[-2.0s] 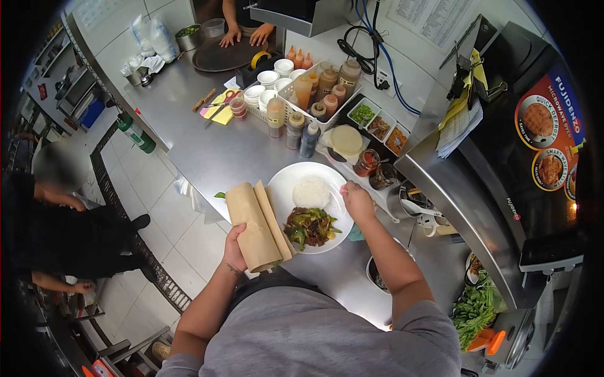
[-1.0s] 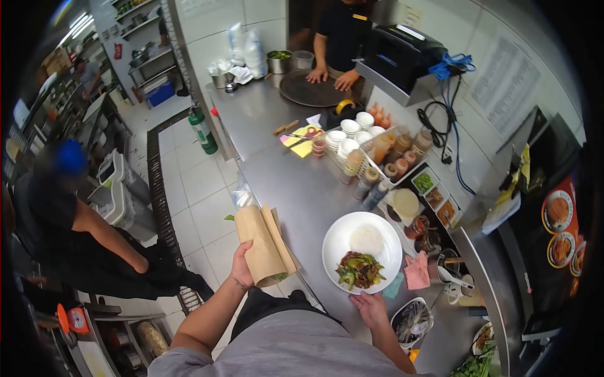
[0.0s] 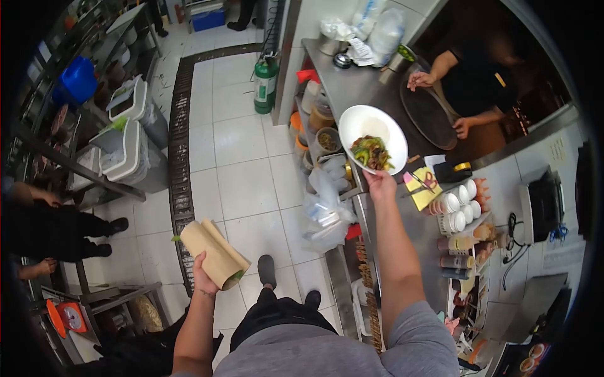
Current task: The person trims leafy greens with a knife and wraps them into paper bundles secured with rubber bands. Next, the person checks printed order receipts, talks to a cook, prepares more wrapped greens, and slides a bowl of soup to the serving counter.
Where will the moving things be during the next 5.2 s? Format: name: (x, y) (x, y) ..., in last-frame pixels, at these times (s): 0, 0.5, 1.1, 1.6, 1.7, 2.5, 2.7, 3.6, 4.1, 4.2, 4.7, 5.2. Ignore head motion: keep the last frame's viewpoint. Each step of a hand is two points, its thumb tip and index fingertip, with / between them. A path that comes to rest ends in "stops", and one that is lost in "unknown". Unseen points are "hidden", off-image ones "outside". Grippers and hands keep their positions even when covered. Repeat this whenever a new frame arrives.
white plate of rice and stir-fry: (373, 140) (471, 101) (471, 101) (471, 101) (471, 101) hidden hidden hidden hidden hidden hidden hidden
brown paper bundle of greens: (213, 254) (200, 249) (207, 199) (210, 177) (210, 179) (285, 210) (367, 254) (446, 344) (455, 357) (458, 361) (457, 343) (462, 351)
small bunch of rubber bands: hidden hidden hidden hidden hidden (444, 308) (436, 376) (436, 370) stops
single thin rubber band: hidden hidden hidden hidden hidden hidden hidden hidden (459, 373) outside (447, 362) (462, 367)
left hand: (204, 253)/(215, 246) (191, 249)/(202, 242) (200, 196)/(207, 201) (204, 173)/(211, 178) (203, 174)/(210, 178) (277, 203)/(291, 206) (368, 247)/(373, 246) (446, 347)/(444, 341) (446, 367)/(456, 352) (443, 369)/(457, 352) (454, 353)/(460, 337) (462, 354)/(466, 340)
right hand: (377, 171)/(376, 163) (319, 155)/(320, 149) (326, 139)/(326, 141) (337, 135)/(337, 134) (333, 137)/(333, 134) (447, 322)/(447, 319) outside (455, 376)/(459, 374) outside/(471, 350) outside/(476, 352) (451, 354)/(456, 346) (465, 360)/(472, 349)

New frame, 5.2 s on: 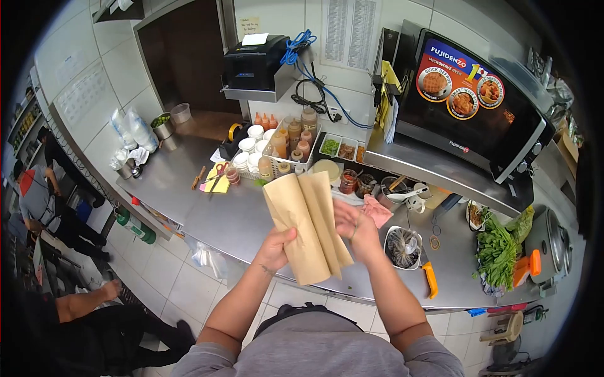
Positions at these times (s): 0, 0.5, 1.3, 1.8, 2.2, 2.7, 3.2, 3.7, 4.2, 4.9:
brown paper bundle of greens: (307, 226) (307, 236) (280, 203) (276, 207) (231, 215) (275, 233) (267, 229) (256, 235) (262, 231) (92, 214)
single thin rubber band: (354, 230) (319, 238) (296, 232) (279, 227) (229, 217) hidden hidden hidden hidden (91, 213)
teal cleaning cloth: (354, 225) (354, 225) (354, 225) (354, 225) (354, 225) (356, 317) (340, 219) (339, 222) (339, 222) hidden
left hand: (297, 230)/(304, 215) (318, 246)/(315, 225) (279, 216)/(281, 223) (253, 220)/(257, 205) (241, 224)/(235, 216) (275, 239)/(261, 223) (291, 243)/(276, 221) (225, 308)/(221, 315) (157, 301)/(158, 302) (32, 221)/(28, 214)
right hand: (331, 226)/(331, 209) (297, 238)/(295, 211) (281, 205)/(286, 184) (266, 202)/(267, 174) (298, 268)/(296, 245) (357, 319)/(350, 316) (338, 245)/(341, 228) (267, 243)/(266, 226) (258, 232)/(278, 209) (93, 210)/(94, 213)

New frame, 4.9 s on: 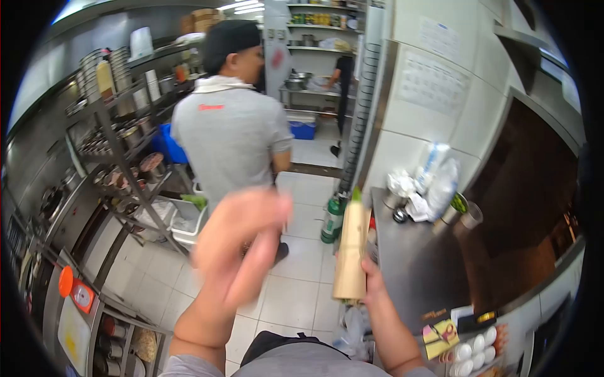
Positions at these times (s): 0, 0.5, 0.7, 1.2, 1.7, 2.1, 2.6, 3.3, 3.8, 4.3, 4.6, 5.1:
brown paper bundle of greens: (352, 251) (221, 93) (254, 64) (261, 100) (248, 121) (245, 106) (277, 92) (286, 61) (275, 56) (273, 59) (274, 60) (277, 64)
single thin rubber band: (352, 248) (221, 90) (236, 93) (262, 98) (248, 120) (245, 106) hidden hidden (276, 52) (274, 58) (275, 59) (279, 62)
left hand: (278, 237)/(286, 203) (212, 117)/(215, 118) (200, 108)/(201, 102) (146, 75)/(175, 66) (249, 123)/(246, 126) (247, 109)/(241, 104) (268, 67)/(273, 59) (260, 80)/(256, 76) (258, 67)/(262, 61) (259, 68)/(264, 63) (259, 65)/(263, 62) (269, 66)/(267, 65)
right hand: (364, 261)/(351, 244) (216, 95)/(231, 81) (252, 60)/(260, 60) (259, 101)/(267, 96) (249, 119)/(253, 116) (245, 110)/(247, 111) (275, 96)/(277, 98) (279, 67)/(285, 65) (268, 61)/(275, 62) (267, 63)/(274, 63) (268, 63)/(275, 64) (272, 66)/(277, 68)

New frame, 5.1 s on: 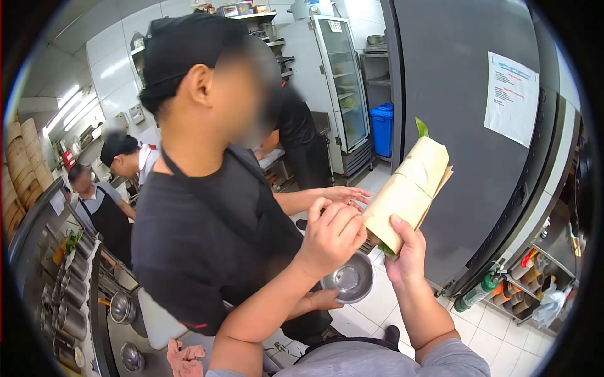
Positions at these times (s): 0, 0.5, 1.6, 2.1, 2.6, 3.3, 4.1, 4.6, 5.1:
brown paper bundle of greens: (408, 193) (424, 205) (484, 272) (479, 373) outside (518, 359) hidden hidden hidden
single thin rubber band: (413, 183) (426, 197) (477, 280) hidden hidden hidden hidden hidden hidden
left hand: (358, 221)/(360, 222) (414, 222)/(417, 209) (472, 280)/(470, 273) (503, 332)/(508, 327) unknown
right hand: (399, 216)/(391, 207) (435, 209)/(427, 204) (496, 271)/(501, 256) (476, 375)/(483, 374) outside outside unknown

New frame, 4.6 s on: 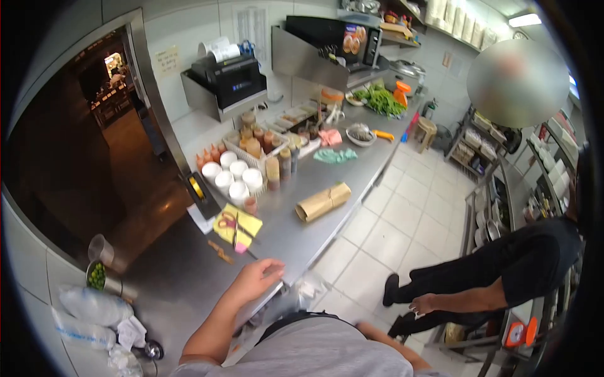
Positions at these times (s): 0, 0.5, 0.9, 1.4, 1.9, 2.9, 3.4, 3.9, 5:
printed order receipt: (226, 53) (226, 53) (225, 42) (327, 106) (269, 120) (202, 172) (197, 189) (172, 230) outside
printed order receipt: (215, 44) (215, 44) (216, 23) (329, 74) (303, 135) outside outside outside hidden
printed order receipt: hidden hidden hidden hidden hidden outside outside outside (188, 371)
left hand: (282, 272)/(282, 266) (206, 48)/(205, 43) (210, 18)/(197, 11) (330, 95)/(312, 82) (258, 119)/(263, 119) (187, 178)/(189, 170) (180, 195)/(182, 188) (156, 240)/(157, 231) outside
right hand: (349, 334)/(353, 332) (338, 224)/(334, 226) (323, 196)/(319, 198) (341, 89)/(332, 84) (311, 125)/(300, 117) outside outside outside (178, 363)/(182, 372)

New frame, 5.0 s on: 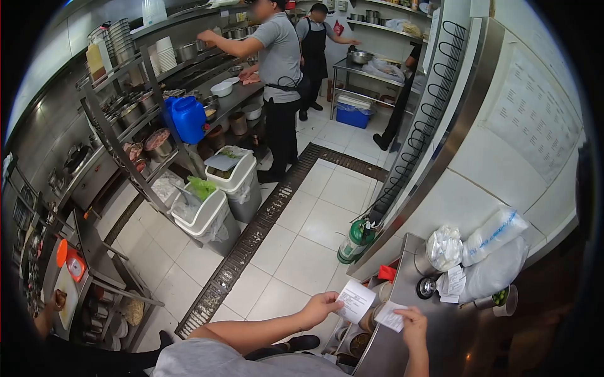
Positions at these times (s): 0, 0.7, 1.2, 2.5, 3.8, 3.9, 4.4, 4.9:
printed order receipt: (354, 301) (374, 294) (427, 331) hidden (31, 234) (30, 229) (25, 218) (17, 214)
printed order receipt: (392, 317) (455, 280) (456, 289) (456, 289) hidden hidden hidden hidden
left hand: (344, 303)/(345, 307) (363, 296)/(365, 295) (422, 322)/(427, 326) unknown
right hand: (403, 318)/(396, 312) (460, 281)/(469, 278) (435, 346)/(445, 339) unknown

